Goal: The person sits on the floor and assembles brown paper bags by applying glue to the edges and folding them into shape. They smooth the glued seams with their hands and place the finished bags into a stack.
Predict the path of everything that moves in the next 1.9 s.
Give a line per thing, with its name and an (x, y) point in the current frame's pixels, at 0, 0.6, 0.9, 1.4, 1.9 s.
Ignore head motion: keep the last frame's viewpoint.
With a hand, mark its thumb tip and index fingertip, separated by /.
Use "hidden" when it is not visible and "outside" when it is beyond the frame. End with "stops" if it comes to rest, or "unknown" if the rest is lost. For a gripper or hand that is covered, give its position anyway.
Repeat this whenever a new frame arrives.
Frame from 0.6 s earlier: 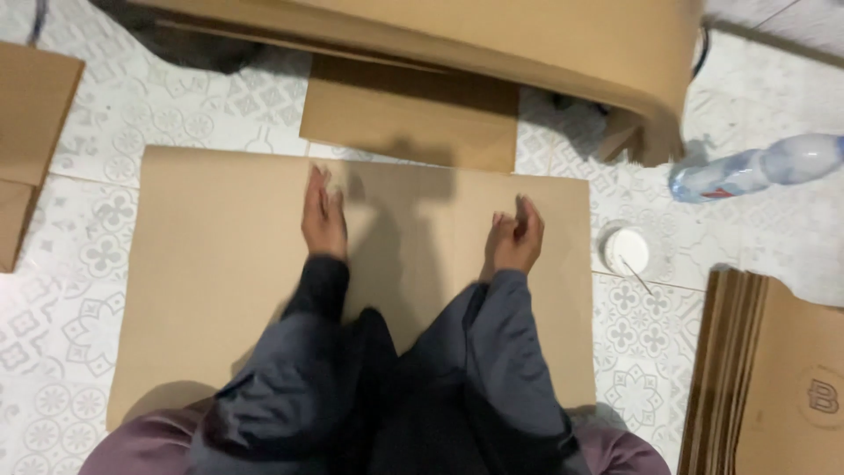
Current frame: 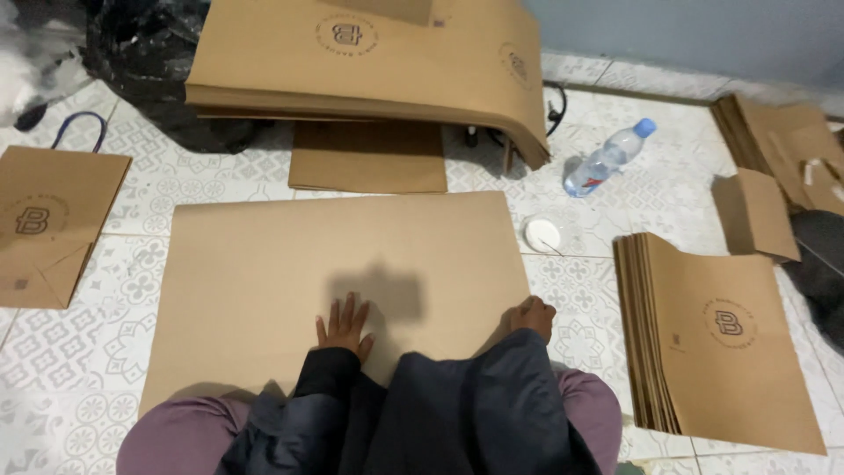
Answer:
large brown paper sheet: (346, 297) (352, 279) (349, 275) (347, 280) (345, 285)
left hand: (373, 330)/(366, 301) (375, 350)/(372, 318) (372, 350)/(371, 318) (374, 351)/(372, 319) (381, 310)/(374, 299)
right hand: (518, 306)/(528, 299) (537, 302)/(535, 287) (530, 294)/(534, 296) (525, 304)/(528, 291) (421, 332)/(420, 319)

